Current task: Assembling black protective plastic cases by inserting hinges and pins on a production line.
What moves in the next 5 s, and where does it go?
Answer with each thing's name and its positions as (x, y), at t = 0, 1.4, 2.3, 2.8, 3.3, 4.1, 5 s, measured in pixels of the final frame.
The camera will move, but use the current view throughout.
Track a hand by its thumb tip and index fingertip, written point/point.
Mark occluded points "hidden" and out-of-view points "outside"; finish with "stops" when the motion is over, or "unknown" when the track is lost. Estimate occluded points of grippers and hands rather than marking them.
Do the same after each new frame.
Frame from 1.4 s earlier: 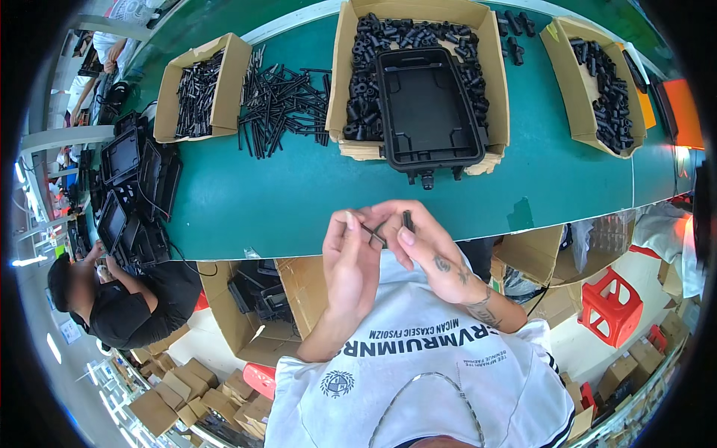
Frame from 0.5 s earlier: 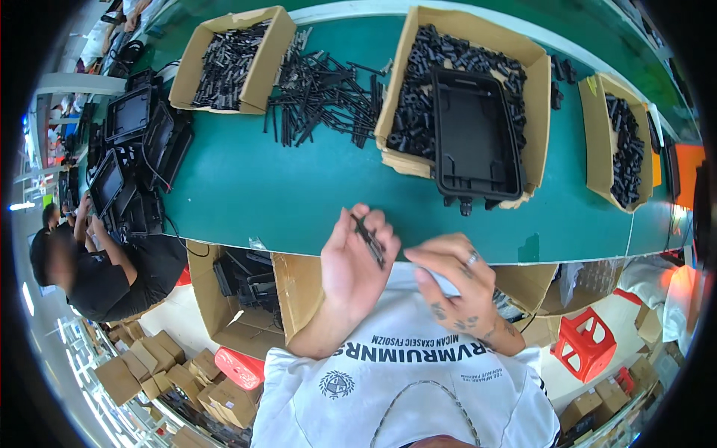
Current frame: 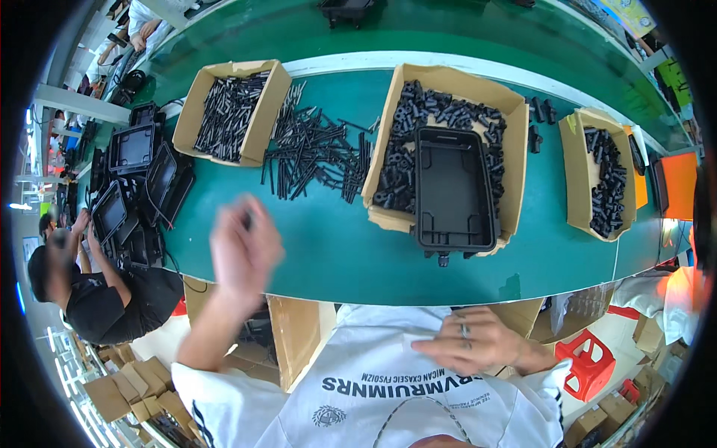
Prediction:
black plastic case: (346, 10) (447, 197) (444, 295) (479, 278) (481, 281) stops
black plastic hinge: (534, 139) (534, 139) (536, 139) (548, 285) (537, 288) stops
left hand: (239, 199)/(253, 218) (412, 267)/(364, 164) (427, 326)/(464, 279) (467, 310)/(505, 264) (465, 312)/(506, 265) (467, 305)/(507, 263) (468, 306)/(507, 263)
right hand: (434, 344)/(416, 337) (525, 269)/(520, 247) (533, 151)/(540, 133) (550, 307)/(556, 285) (537, 314)/(543, 294) (542, 313)/(544, 294) (539, 308)/(545, 282)

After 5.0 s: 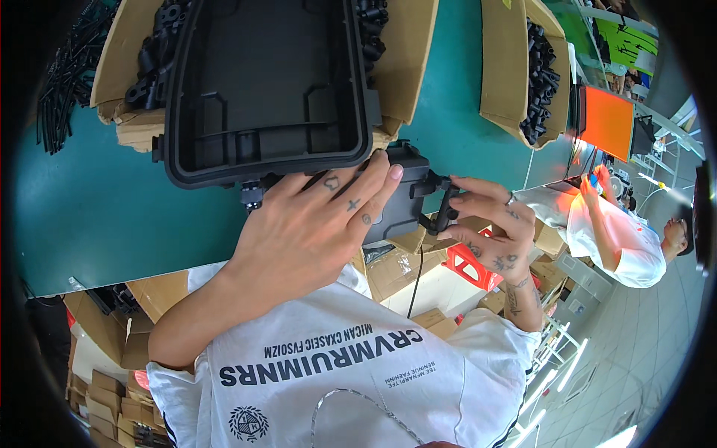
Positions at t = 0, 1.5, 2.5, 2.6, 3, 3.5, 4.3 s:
black plastic case: (269, 81) (269, 81) (269, 81) (269, 81) (269, 81) (274, 65) hidden
left hand: (335, 236)/(392, 172) (340, 240)/(394, 176) (202, 186)/(189, 142) (213, 190)/(200, 148) (224, 205)/(216, 167) (207, 188)/(207, 135) unknown
right hand: (444, 233)/(453, 199) (421, 247)/(443, 172) unknown

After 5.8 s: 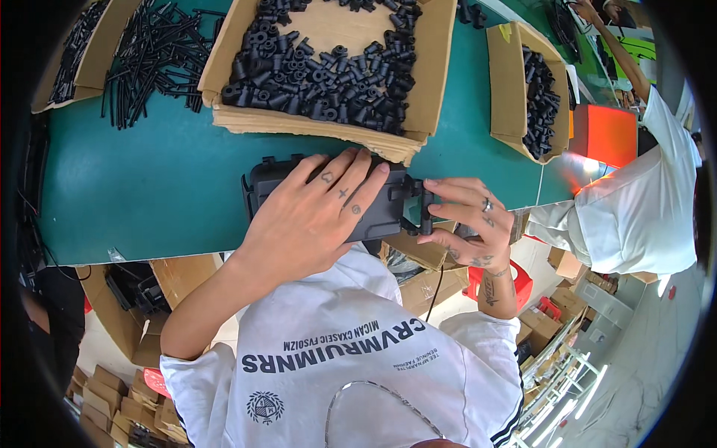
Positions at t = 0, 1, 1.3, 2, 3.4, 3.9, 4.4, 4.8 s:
left hand: (346, 239)/(382, 167) (345, 229)/(382, 169) (346, 223)/(381, 169) (349, 225)/(380, 169) (284, 233)/(286, 217) (291, 192)/(287, 187) (278, 190)/(281, 183) (240, 185)/(242, 172)
right hand: (421, 242)/(433, 209) (424, 238)/(431, 213) (432, 227)/(430, 211) (419, 223)/(421, 207) outside outside (500, 38)/(502, 24) (465, 41)/(471, 28)

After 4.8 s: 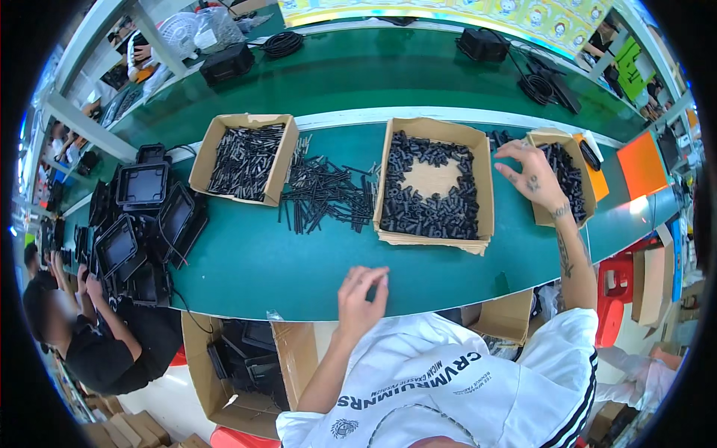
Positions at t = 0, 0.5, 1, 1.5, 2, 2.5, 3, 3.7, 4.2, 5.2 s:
black plastic case: (398, 20) (398, 20) (398, 20) (398, 20) (398, 20) (398, 20) (398, 20) (398, 20) (398, 20) (343, 87)
large cardboard box of black fittings: (435, 185) (434, 187) (456, 194) stops
long black pin: hidden hidden hidden hidden (357, 156) (379, 248) (382, 272) (386, 284) (406, 297) (387, 305)
small metal spring: hidden hidden hidden (376, 170) (374, 152) (415, 254) (405, 270) (402, 278) (417, 293) hidden
left hand: (382, 278)/(385, 269) (351, 174)/(357, 167) (365, 177)/(363, 171) (364, 178)/(364, 172) (362, 152)/(361, 144) (357, 246)/(355, 237) (371, 272)/(364, 266) (376, 287)/(380, 289) (390, 292)/(401, 290) (363, 322)/(363, 314)
right hand: (499, 170)/(500, 159) (375, 180)/(373, 176) (392, 170)/(375, 164) (386, 172)/(378, 166) (384, 160)/(376, 153) (418, 260)/(416, 245) (410, 274)/(411, 262) (406, 279)/(411, 273) (418, 295)/(422, 282) (351, 92)/(356, 87)

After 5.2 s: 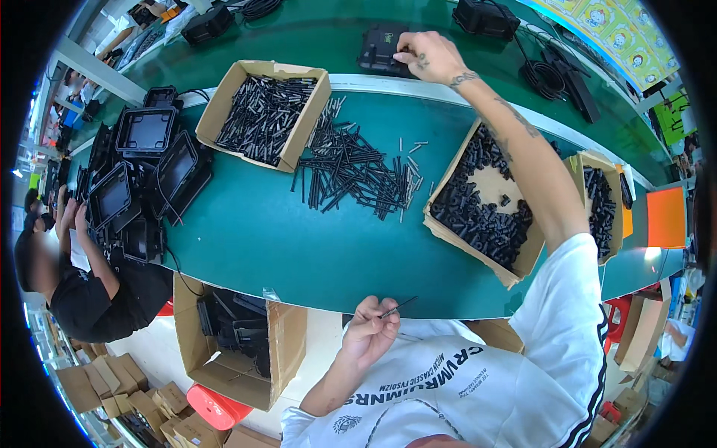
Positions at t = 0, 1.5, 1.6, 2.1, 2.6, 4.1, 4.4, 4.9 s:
black plastic case: (392, 50) (527, 305) (487, 316) (437, 301) (427, 292) (401, 271) stops
left hand: (369, 321)/(369, 312) (348, 255)/(330, 207) (430, 359)/(442, 318) (405, 332)/(429, 320) (407, 307)/(402, 255) (404, 164)/(405, 159) (420, 217)/(423, 202) (448, 300)/(450, 283)
right hand: (399, 58)/(405, 54) (549, 317)/(527, 294) (523, 321)/(499, 303) (465, 341)/(450, 331) (441, 381)/(438, 384) (460, 360)/(451, 354) (466, 349)/(462, 345) (451, 311)/(458, 297)

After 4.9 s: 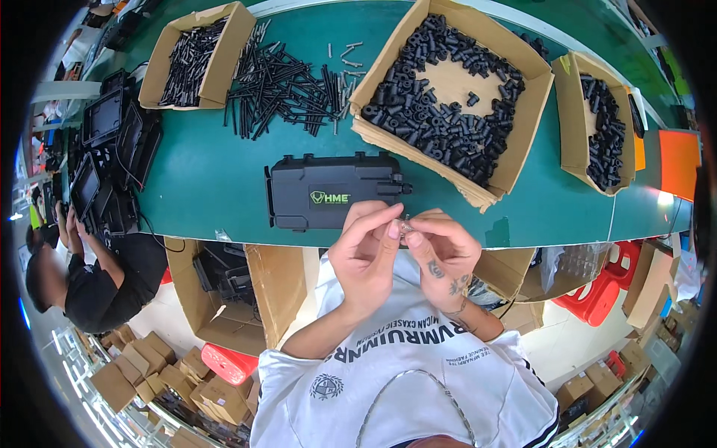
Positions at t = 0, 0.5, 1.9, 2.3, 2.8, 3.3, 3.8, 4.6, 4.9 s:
long black pin: hidden hidden hidden (311, 106) (319, 115) (366, 233) (370, 235) stops
left hand: (399, 227)/(397, 204) (396, 232)/(391, 218) (293, 120)/(298, 111) (299, 110)/(304, 102) (309, 137)/(316, 130) (348, 240)/(353, 237) (351, 240)/(354, 242) (353, 243)/(355, 246) (351, 243)/(355, 248)
right hand: (403, 241)/(410, 222) (411, 234)/(413, 217) (410, 229)/(410, 217) (416, 226)/(418, 211) (414, 227)/(419, 212) (403, 232)/(406, 220) (403, 240)/(398, 230) (400, 235)/(399, 226) (398, 236)/(398, 228)

